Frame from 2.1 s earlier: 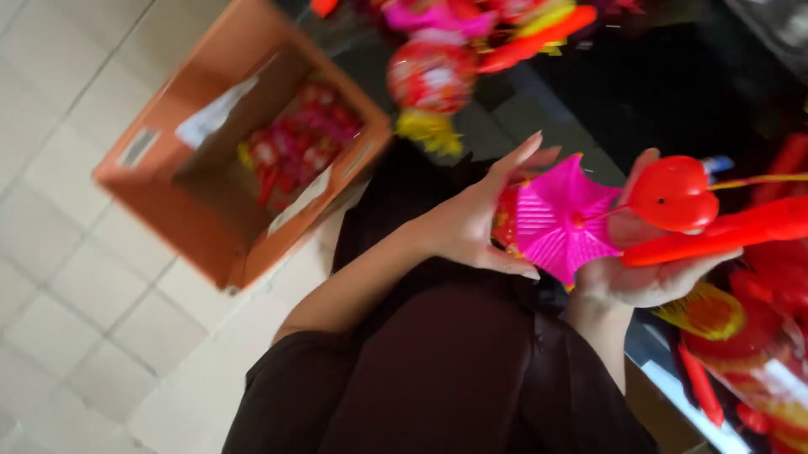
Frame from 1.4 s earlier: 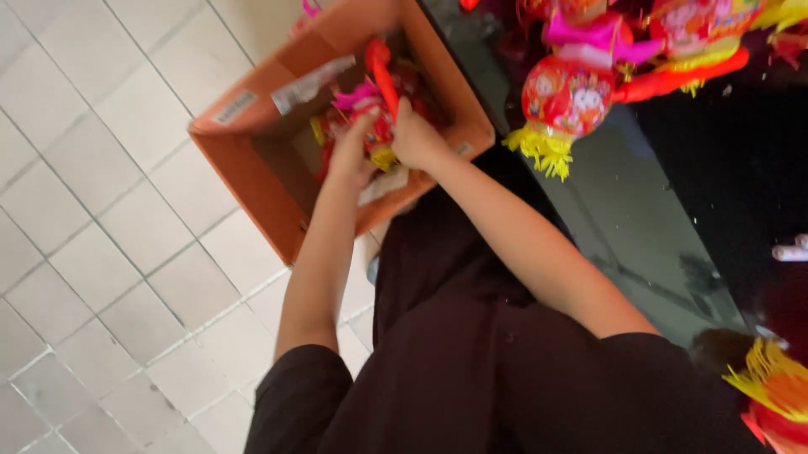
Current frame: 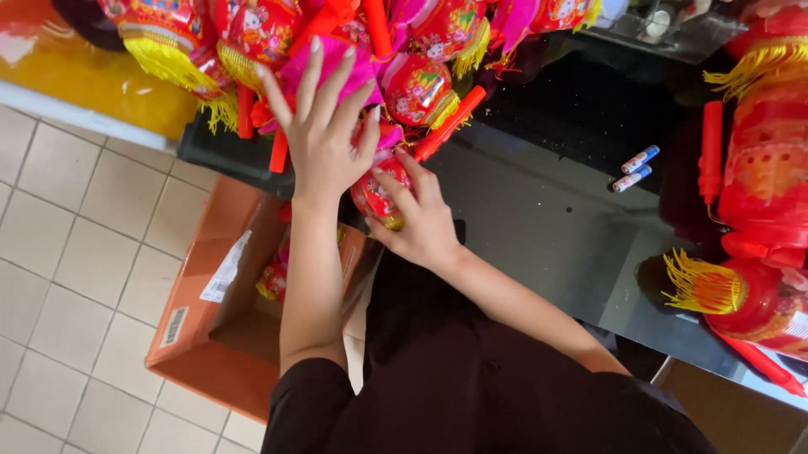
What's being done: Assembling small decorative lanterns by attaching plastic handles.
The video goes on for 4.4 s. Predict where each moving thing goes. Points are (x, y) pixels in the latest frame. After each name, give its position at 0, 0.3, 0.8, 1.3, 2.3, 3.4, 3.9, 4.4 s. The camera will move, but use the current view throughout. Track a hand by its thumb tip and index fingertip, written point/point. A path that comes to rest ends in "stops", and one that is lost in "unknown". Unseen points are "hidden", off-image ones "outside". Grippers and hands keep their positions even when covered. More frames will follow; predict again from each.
small red lantern with pink roof: (383, 187) (440, 208) (642, 256) (620, 217) (560, 180) (511, 209) (501, 230) (498, 236)
red plastic tube handle: (449, 124) (455, 124) (498, 220) (472, 231) (520, 186) (466, 154) (480, 160) (484, 166)
left hand: (373, 101)/(375, 91) (370, 114)/(370, 90) (479, 195)/(455, 110) (553, 242)/(560, 234) (696, 178)/(700, 175) (602, 112)/(636, 117) (630, 134)/(661, 140) (635, 143)/(665, 148)
right hand: (370, 217)/(379, 171) (442, 245)/(458, 182) (655, 284)/(709, 186) (637, 266)/(709, 182) (654, 218)/(662, 211) (642, 202)/(637, 189) (632, 200)/(622, 193) (633, 204)/(632, 213)

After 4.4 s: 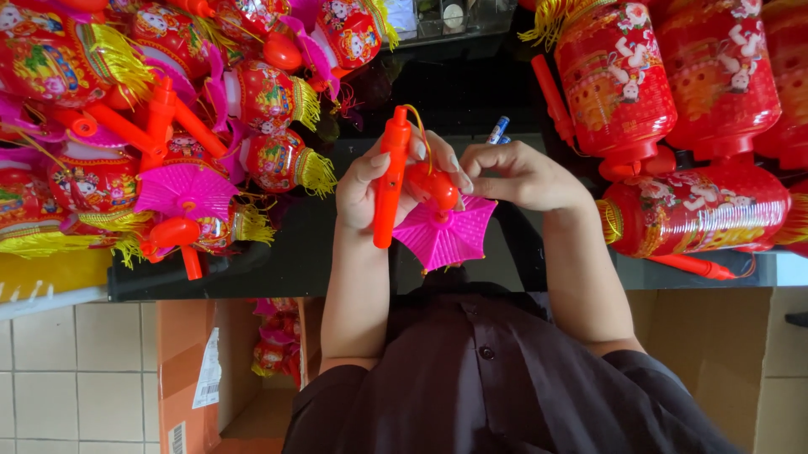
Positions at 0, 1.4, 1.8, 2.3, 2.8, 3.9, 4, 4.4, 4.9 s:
small red lantern with pink roof: (444, 228) (477, 174) (482, 162) (493, 143) (486, 142) (467, 130) (460, 128) (459, 130) (468, 142)
red plastic tube handle: (391, 179) (404, 107) (403, 108) (431, 180) (439, 179) (425, 173) (421, 171) (416, 174) (419, 179)
left hand: (389, 164)/(422, 154) (384, 58)/(414, 47) (391, 65)/(418, 45) (489, 176)/(433, 125) (495, 177)/(449, 110) (480, 162)/(443, 112) (472, 160)/(436, 112) (468, 167)/(438, 113) (467, 179)/(446, 115)
right hand: (464, 189)/(469, 196) (483, 185)/(435, 162) (491, 209)/(457, 180) (491, 195)/(471, 171) (466, 195)/(473, 200) (468, 200)/(477, 222) (469, 209)/(479, 230) (500, 205)/(493, 195) (481, 225)/(463, 211)

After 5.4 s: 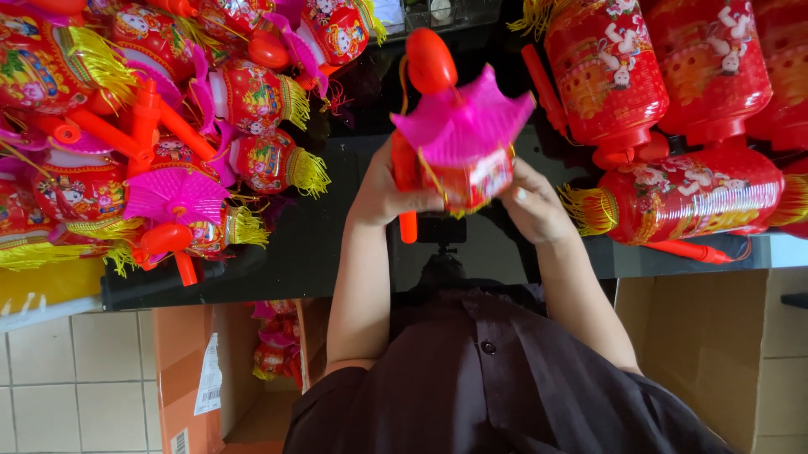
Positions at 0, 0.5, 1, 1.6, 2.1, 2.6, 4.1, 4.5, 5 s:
small red lantern with pink roof: (465, 151) (493, 169) (477, 147) (467, 141) (467, 140) (464, 173) (460, 155) (395, 147) (417, 213)
red plastic tube handle: (405, 187) (402, 188) (428, 205) (403, 182) (403, 179) (392, 207) (399, 200) (469, 193) (500, 221)
left hand: (451, 204)/(439, 130) (455, 207)/(456, 149) (469, 217)/(449, 130) (444, 185)/(436, 127) (440, 182)/(436, 130) (429, 207)/(444, 157) (422, 170)/(428, 160) (484, 190)/(486, 151) (266, 277)/(286, 166)
right hand: (516, 192)/(487, 171) (497, 220)/(507, 158) (472, 207)/(522, 131) (545, 226)/(488, 211) (506, 227)/(462, 225) (537, 214)/(503, 232) (446, 210)/(477, 132) (460, 247)/(467, 185) (491, 226)/(494, 199)

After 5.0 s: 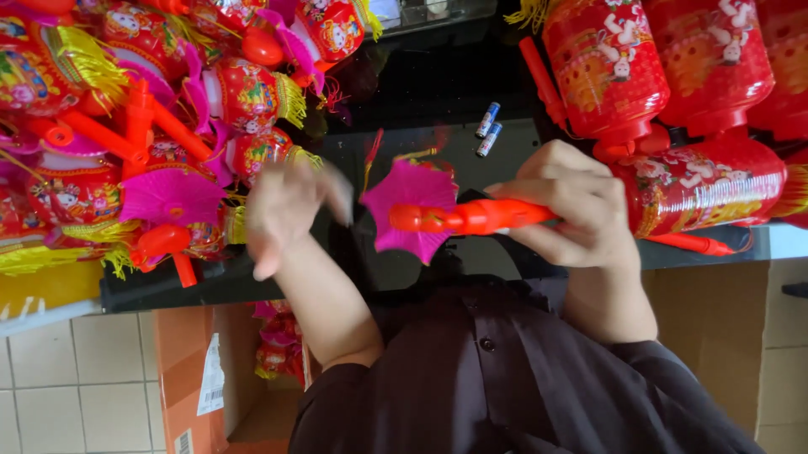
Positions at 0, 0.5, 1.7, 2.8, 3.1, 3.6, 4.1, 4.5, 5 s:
small red lantern with pink roof: hidden (438, 206) (394, 133) stops
red plastic tube handle: (499, 216) (534, 156) (507, 142) (488, 143) (495, 147) (466, 143) (457, 137) (475, 145) (474, 136)
left hand: (263, 277)/(280, 164) (391, 282)/(458, 172) (403, 183)/(398, 122) (492, 196)/(482, 159) (489, 133)/(504, 113) (454, 137)/(464, 111) (443, 132)/(455, 110) (445, 129)/(453, 108) (442, 122)/(449, 103)
right hand: (490, 221)/(493, 193) (511, 185)/(521, 151) (514, 152)/(487, 139) (482, 155)/(474, 136) (515, 143)/(481, 166) (476, 157)/(470, 145) (477, 157)/(465, 163) (477, 157)/(492, 137) (495, 150)/(498, 136)

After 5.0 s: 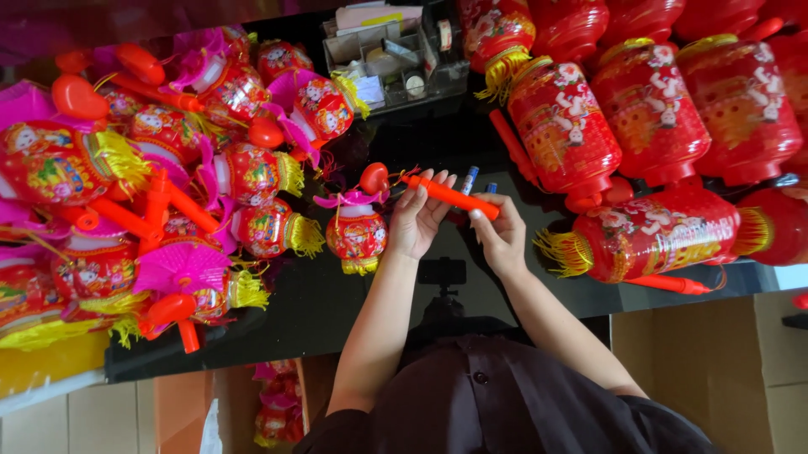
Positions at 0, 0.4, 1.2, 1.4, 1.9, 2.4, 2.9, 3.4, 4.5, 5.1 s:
red plastic tube handle: (454, 198) (451, 197) (450, 197) (453, 197) (450, 200) (457, 203) (449, 202) (429, 198) (450, 221) (433, 214)
left hand: (425, 187)/(430, 170) (420, 187)/(426, 170) (422, 185)/(427, 169) (420, 185)/(427, 169) (422, 188)/(429, 172) (418, 187)/(430, 176) (446, 198)/(430, 194) (420, 182)/(427, 190) (454, 216)/(437, 208) (431, 204)/(423, 202)
right hand: (473, 210)/(475, 197) (470, 214)/(476, 198) (475, 209)/(476, 199) (477, 212)/(486, 198) (485, 208)/(477, 194) (478, 213)/(479, 198) (454, 220)/(456, 201) (482, 196)/(498, 176) (480, 202)/(480, 198) (448, 201)/(469, 170)

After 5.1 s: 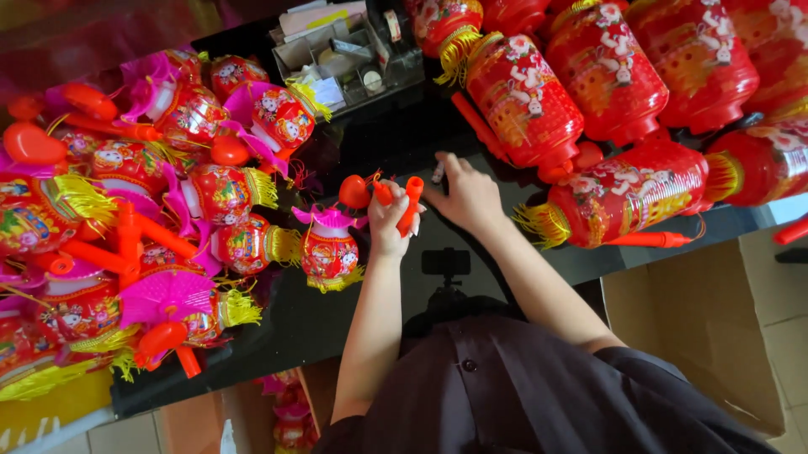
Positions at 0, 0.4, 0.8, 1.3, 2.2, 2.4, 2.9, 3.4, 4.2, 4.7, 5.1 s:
red plastic tube handle: (409, 206) (410, 203) (411, 203) (413, 207) (427, 198) (451, 186) (424, 200) stops
blue and white AA battery: (438, 172) (449, 179) (442, 158) (430, 171) (448, 167) (478, 159) hidden hidden hidden hidden hidden
left hand: (405, 196)/(398, 195) (406, 194)/(399, 194) (407, 194)/(401, 195) (411, 198)/(402, 196) (391, 186)/(411, 188) (393, 179)/(402, 170) (405, 184)/(406, 171) (408, 184)/(406, 166) (410, 186)/(406, 168) (410, 186)/(404, 165) (418, 189)/(407, 167)
right hand: (422, 190)/(438, 157) (440, 180)/(447, 177) (442, 163)/(442, 129) (433, 169)/(427, 148) (427, 198)/(422, 181) (452, 185)/(445, 170) (422, 212)/(422, 190) (422, 209)/(428, 190) (423, 211)/(431, 191) (425, 209)/(434, 180) (427, 205)/(425, 194)

